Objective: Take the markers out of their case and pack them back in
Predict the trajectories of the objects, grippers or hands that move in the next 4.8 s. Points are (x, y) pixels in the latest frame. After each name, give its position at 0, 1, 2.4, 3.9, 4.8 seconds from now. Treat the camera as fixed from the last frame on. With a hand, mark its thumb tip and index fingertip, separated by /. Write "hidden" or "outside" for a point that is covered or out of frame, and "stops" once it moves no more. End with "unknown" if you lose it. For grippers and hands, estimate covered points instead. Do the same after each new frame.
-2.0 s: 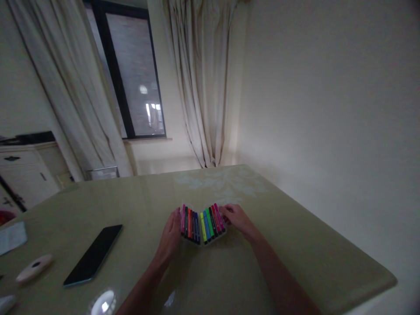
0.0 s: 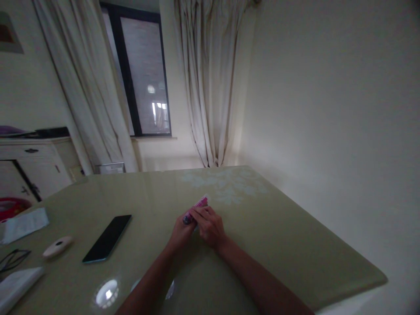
clear plastic marker case: (196, 213) (196, 213) (196, 215) (247, 201) (247, 202)
left hand: (202, 215)/(203, 212) (200, 217)/(201, 209) (200, 214)/(200, 206) (203, 235)/(197, 207) (202, 235)/(207, 229)
right hand: (197, 220)/(187, 209) (198, 222)/(188, 211) (212, 214)/(202, 198) (241, 206)/(235, 198) (195, 223)/(189, 220)

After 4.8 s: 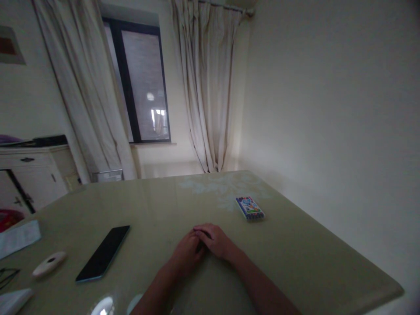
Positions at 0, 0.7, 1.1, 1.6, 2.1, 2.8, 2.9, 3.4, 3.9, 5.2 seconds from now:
clear plastic marker case: (250, 208) (248, 209) (209, 219) (200, 223) (203, 231) (205, 230) (205, 229) (209, 236) (204, 233) (235, 240)
pink marker: hidden hidden hidden hidden hidden hidden hidden hidden (191, 214) (212, 242)
dark green marker: hidden hidden hidden hidden hidden hidden hidden hidden (193, 220) (217, 245)
orange marker: hidden hidden hidden hidden hidden hidden hidden hidden (194, 222) (221, 248)
light blue marker: hidden hidden hidden hidden hidden hidden hidden hidden (208, 234) (240, 234)
bright green marker: hidden hidden hidden hidden hidden hidden hidden hidden (212, 234) (247, 240)
magenta marker: hidden hidden hidden hidden hidden hidden hidden hidden (221, 235) (257, 239)
crimson marker: hidden hidden hidden hidden hidden hidden hidden hidden (218, 235) (253, 239)
left hand: (205, 245)/(210, 238) (205, 244)/(210, 234) (204, 245)/(201, 218) (194, 223)/(201, 215) (206, 238)/(208, 224) (202, 236)/(205, 224) (203, 236)/(206, 225) (203, 235)/(203, 219) (183, 215)/(188, 212) (219, 267)/(210, 232)
right hand: (196, 232)/(191, 229) (242, 214)/(246, 204) (206, 231)/(206, 219) (198, 229)/(197, 219) (204, 219)/(205, 225) (219, 209)/(218, 218) (221, 207)/(218, 216) (223, 207)/(219, 213) (223, 209)/(224, 207) (210, 214)/(211, 222)

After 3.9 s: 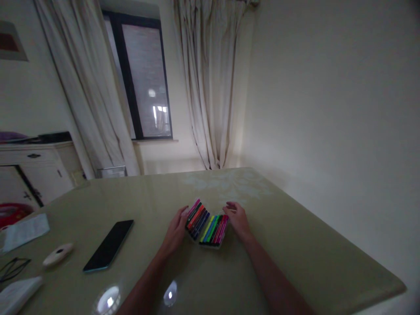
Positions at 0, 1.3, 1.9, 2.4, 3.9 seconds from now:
clear plastic marker case: (205, 227) (234, 236) stops
pink marker: (193, 210) (214, 237) (220, 227) (176, 215) (144, 223)
dark green marker: (195, 215) (169, 227) stops
orange marker: (196, 217) (223, 242) (225, 241) (180, 218) (173, 226)
brown marker: (198, 220) hidden hidden (226, 236) (228, 228)
purple marker: (202, 226) hidden hidden (233, 236) (232, 237)
dark blue marker: (200, 223) hidden hidden (230, 236) (229, 232)
neon yellow marker: (207, 229) hidden hidden (237, 239) (237, 239)
light blue marker: (210, 229) (241, 237) stops
bright green marker: (214, 229) (247, 239) stops
magenta marker: (222, 230) (255, 231) stops
crimson marker: (219, 230) (251, 233) stops
left hand: (185, 211)/(190, 208) (220, 261)/(211, 227) (224, 254)/(219, 220) (175, 224)/(177, 213) (219, 260)/(215, 221)
right hand: (224, 205)/(226, 203) (211, 209)/(212, 217) (229, 202)/(228, 214) (230, 202)/(226, 210) (244, 198)/(241, 215)

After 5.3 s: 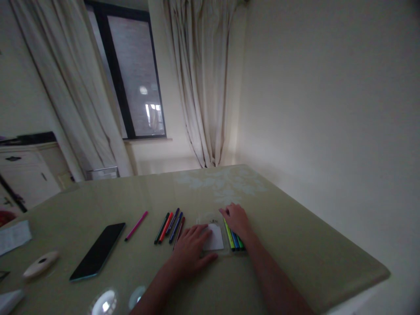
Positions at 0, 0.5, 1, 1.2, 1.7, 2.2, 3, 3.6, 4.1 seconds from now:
clear plastic marker case: (226, 235) (226, 235) (226, 235) (226, 235) (220, 230) stops
neon yellow marker: (229, 234) (229, 234) (229, 234) (236, 232) (228, 219) (216, 231) (158, 217) (161, 227) (161, 227)
light blue marker: (234, 238) (234, 238) (234, 238) (242, 237) (230, 229) hidden hidden (157, 227) (157, 227)
magenta marker: (247, 229) (247, 229) (247, 229) (247, 229) (247, 229) (247, 229) hidden hidden (239, 223)
crimson marker: (244, 230) (244, 230) (244, 230) (244, 230) (244, 230) (244, 230) hidden hidden (237, 223)
left hand: (216, 257)/(213, 232) (217, 257)/(214, 232) (217, 259)/(215, 232) (217, 258)/(214, 232) (215, 243)/(214, 222) (220, 239)/(222, 224) (160, 219)/(157, 221) (211, 247)/(216, 237) (215, 247)/(217, 229)
right hand: (221, 209)/(225, 216) (223, 208)/(226, 215) (219, 209)/(226, 215) (226, 196)/(234, 210) (247, 194)/(242, 209) (222, 202)/(219, 218) (232, 207)/(232, 212) (230, 204)/(233, 207) (254, 190)/(250, 206)

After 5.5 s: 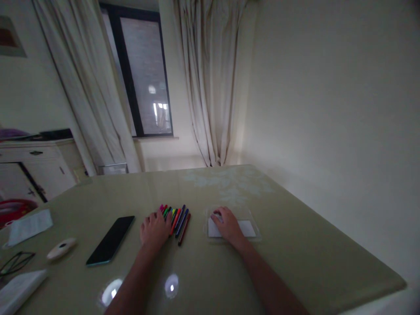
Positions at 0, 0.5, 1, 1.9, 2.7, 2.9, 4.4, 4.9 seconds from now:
clear plastic marker case: (232, 227) (237, 224) (243, 222) (249, 216) stops
orange marker: (175, 222) (185, 218) (184, 218) hidden (172, 226) hidden hidden hidden
brown marker: (184, 229) (185, 235) hidden hidden (196, 221) (184, 217) (200, 240) (200, 240)
purple marker: (182, 223) hidden hidden hidden hidden hidden (184, 216) (194, 236)
dark blue marker: (180, 218) (189, 216) (187, 219) hidden hidden hidden hidden (186, 220)
neon yellow marker: (173, 215) (180, 216) (181, 213) (164, 226) stops
magenta marker: (163, 208) (177, 207) (176, 206) (168, 210) stops
crimson marker: (165, 208) (180, 209) (180, 208) (167, 214) stops
brown marker cap: hidden hidden hidden hidden (204, 221) (224, 202) (218, 216) (218, 216)
purple marker cap: hidden hidden hidden hidden hidden hidden (228, 206) (220, 213)
left hand: (170, 212)/(161, 214) (189, 220)/(177, 208) (186, 225)/(181, 210) (189, 220)/(191, 213) (199, 222)/(199, 225) (190, 214)/(190, 220) (187, 214)/(190, 216) (185, 221)/(185, 223)
right hand: (213, 215)/(213, 214) (223, 218)/(218, 216) (231, 216)/(225, 215) (224, 217)/(219, 214) (201, 224)/(196, 222) (224, 203)/(219, 205) (227, 204)/(224, 204) (220, 214)/(217, 216)

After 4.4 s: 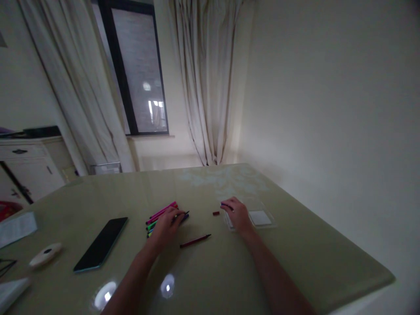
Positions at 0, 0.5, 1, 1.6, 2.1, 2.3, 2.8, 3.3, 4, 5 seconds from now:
dark green marker: hidden hidden hidden hidden (181, 218) hidden hidden hidden (197, 220) (188, 229)
orange marker: hidden hidden hidden hidden (182, 223) (192, 220) (181, 219) (187, 232) hidden (190, 232)
purple marker: (180, 216) (190, 237) stops
dark blue marker: hidden (181, 220) (187, 217) (188, 233) stops
neon yellow marker: (158, 228) (158, 228) (158, 228) (158, 228) (158, 228) (158, 228) (158, 228) (158, 228) (158, 228) (172, 218)
purple marker cap: (224, 205) (217, 212) (218, 216) (218, 216) (218, 216) (218, 216) (218, 216) hidden hidden hidden
dark blue marker cap: hidden (188, 216) (216, 208) (212, 217) (214, 215) (214, 214) (216, 212) hidden hidden hidden
orange marker cap: hidden hidden hidden hidden (186, 222) (197, 219) (219, 204) (212, 213) (208, 210) (208, 210)
dark green marker cap: hidden hidden hidden hidden (185, 215) hidden hidden hidden (201, 219) (217, 209)
left hand: (183, 214)/(186, 215) (181, 221)/(180, 223) (187, 217)/(189, 218) (188, 222)/(187, 226) (181, 221)/(180, 225) (191, 221)/(192, 224) (184, 216)/(185, 218) (191, 221)/(192, 222) (195, 222)/(197, 224) (179, 218)/(180, 219)
right hand: (223, 203)/(220, 203) (217, 213)/(214, 215) (216, 208)/(210, 208) (212, 216)/(209, 218) (205, 220)/(202, 215) (200, 224)/(195, 214) (218, 204)/(215, 204) (213, 212)/(209, 214) (202, 222)/(198, 220) (216, 215)/(207, 212)

